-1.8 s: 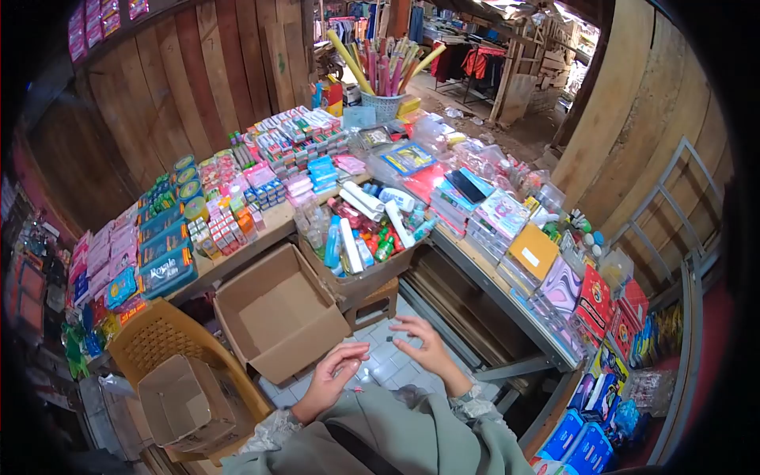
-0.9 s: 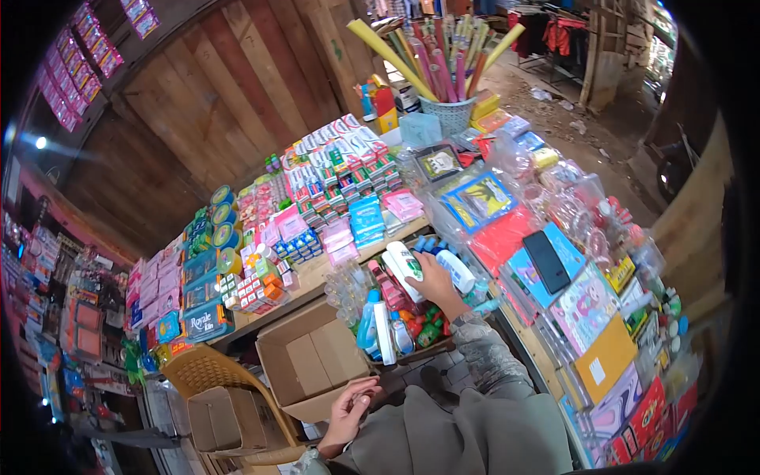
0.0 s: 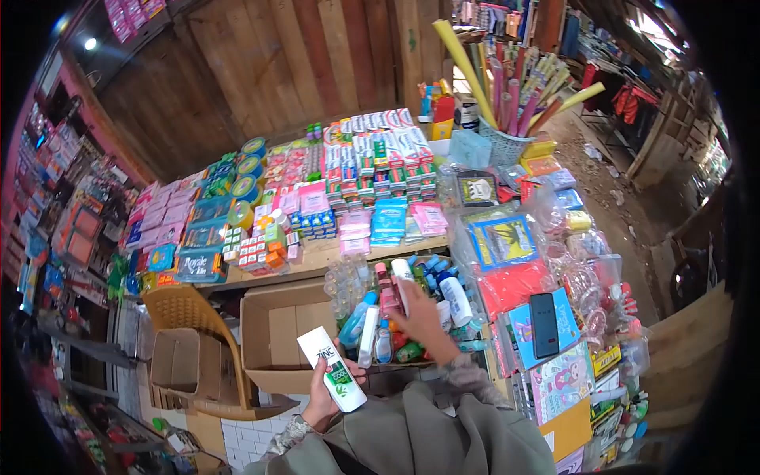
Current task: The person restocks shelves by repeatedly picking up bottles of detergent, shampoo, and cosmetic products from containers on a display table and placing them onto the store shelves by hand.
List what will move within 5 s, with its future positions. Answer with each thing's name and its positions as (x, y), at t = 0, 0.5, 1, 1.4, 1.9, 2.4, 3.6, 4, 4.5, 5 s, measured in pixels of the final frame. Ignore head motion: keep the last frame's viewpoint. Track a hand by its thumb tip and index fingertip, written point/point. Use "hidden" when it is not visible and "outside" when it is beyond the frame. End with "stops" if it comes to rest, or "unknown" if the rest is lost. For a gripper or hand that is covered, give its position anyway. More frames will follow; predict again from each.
white Zinc shampoo bottle with green label: (332, 369) (299, 403) (254, 429) (288, 399) (237, 440) outside outside hidden outside hidden
white Zinc shampoo bottle with red label: (405, 285) (413, 278) (423, 274) (399, 280) (253, 400) outside outside hidden hidden hidden
left hand: (319, 356)/(335, 341) (277, 396)/(292, 378) (229, 428)/(241, 406) (255, 395)/(280, 376) (205, 446)/(218, 421) outside unknown
right hand: (387, 311)/(401, 278) (404, 302)/(408, 265) (411, 288)/(422, 263) (392, 293)/(375, 282) (217, 411)/(219, 426) outside outside unknown

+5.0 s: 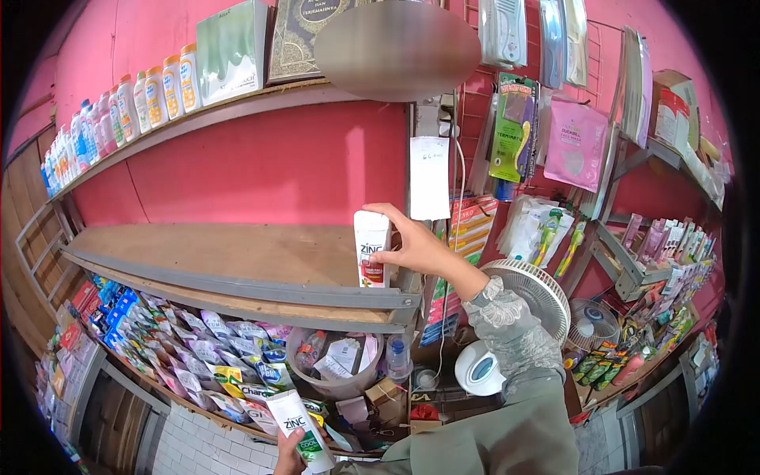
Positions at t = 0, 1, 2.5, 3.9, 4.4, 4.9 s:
white Zinc shampoo bottle with green label: (300, 432) (288, 283) (369, 209) (360, 219) (360, 219) hidden
white Zinc shampoo bottle with red label: (373, 249) (348, 263) (372, 246) (374, 244) (371, 246) hidden
left hand: (298, 429)/(307, 421) (288, 287)/(307, 250) (388, 271)/(381, 239) (382, 275)/(358, 219) (289, 430)/(287, 422) outside
right hand: (373, 260)/(367, 208) (324, 249)/(291, 201) (379, 216)/(366, 198) (359, 192)/(334, 171) (334, 413)/(326, 408) (164, 457)/(157, 455)

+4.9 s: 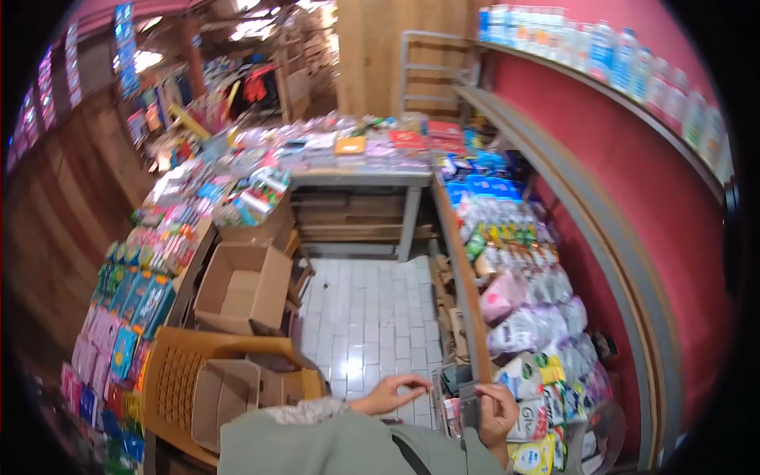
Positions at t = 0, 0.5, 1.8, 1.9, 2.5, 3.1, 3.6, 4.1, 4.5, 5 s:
white Zinc shampoo bottle with red label: hidden (255, 204) (255, 204) (252, 203) (251, 208) (250, 192) (260, 170) (278, 190) (363, 258) (443, 316)
white Zinc shampoo bottle with black label: hidden (272, 184) (272, 184) (272, 184) (272, 184) (267, 175) (264, 146) (275, 169) (346, 243) (414, 322)
left hand: (422, 390)/(430, 385) (321, 292)/(325, 288) (262, 198)/(250, 204) (260, 196)/(247, 202) (258, 200)/(246, 203) (249, 181)/(244, 187) (258, 159)/(259, 162) (279, 175)/(268, 187) (366, 238)/(359, 259) (448, 305)/(444, 322)
right hand: (482, 396)/(482, 389) (362, 270)/(357, 266) (283, 175)/(281, 178) (282, 175)/(280, 178) (261, 171)/(253, 173) (265, 168)/(257, 171) (253, 137)/(246, 142) (262, 163)/(254, 169) (336, 238)/(335, 253) (419, 328)/(429, 342)

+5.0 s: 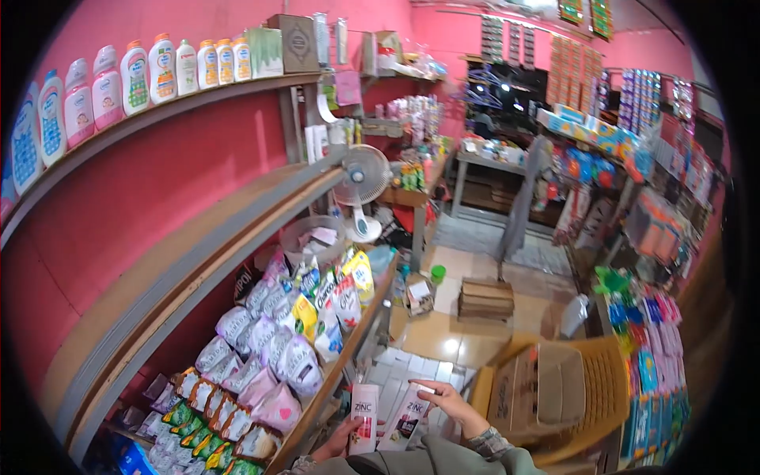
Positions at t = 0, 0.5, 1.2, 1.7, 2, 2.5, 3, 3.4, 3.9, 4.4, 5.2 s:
white Zinc shampoo bottle with red label: (363, 419) (376, 316) (351, 264) (360, 241) (364, 257) (365, 253) (357, 242) (350, 234) (338, 111) (304, 117) (296, 132)
white Zinc shampoo bottle with black label: (405, 419) (421, 307) (380, 236) (351, 124) (319, 124) (308, 142) (309, 147) (310, 145) (310, 145) (310, 145) (305, 150)
left hand: (361, 418)/(371, 410) (374, 309)/(381, 311) (341, 257)/(358, 261) (359, 233)/(357, 236) (365, 249)/(363, 254) (367, 243)/(358, 250) unknown
right hand: (418, 395)/(410, 383) (425, 277)/(417, 275) (379, 211)/(371, 210) (360, 110)/(349, 102) (320, 116)/(312, 109) (306, 133)/(297, 128) (307, 136)/(296, 132) (316, 116)/(303, 109) (346, 95)/(335, 87) (303, 112)/(295, 104) (299, 129)/(289, 131)

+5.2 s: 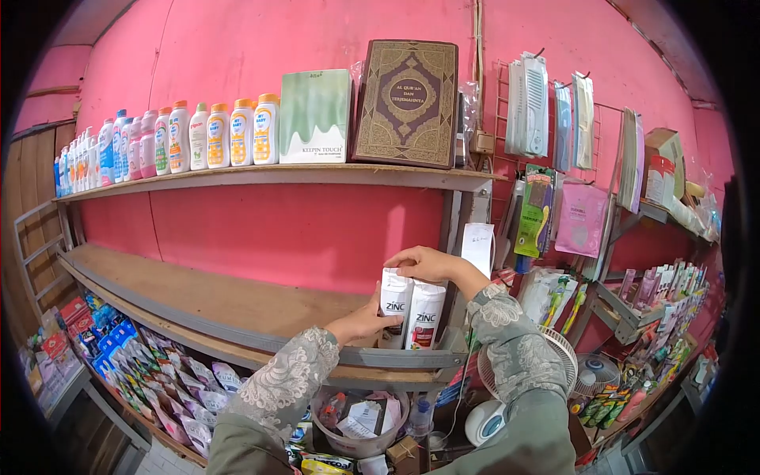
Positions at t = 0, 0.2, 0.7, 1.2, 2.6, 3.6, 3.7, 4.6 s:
right hand: (397, 273)/(386, 266) (398, 273)/(386, 266) (401, 273)/(388, 266) (412, 245)/(398, 234) (105, 464)/(102, 462) unknown

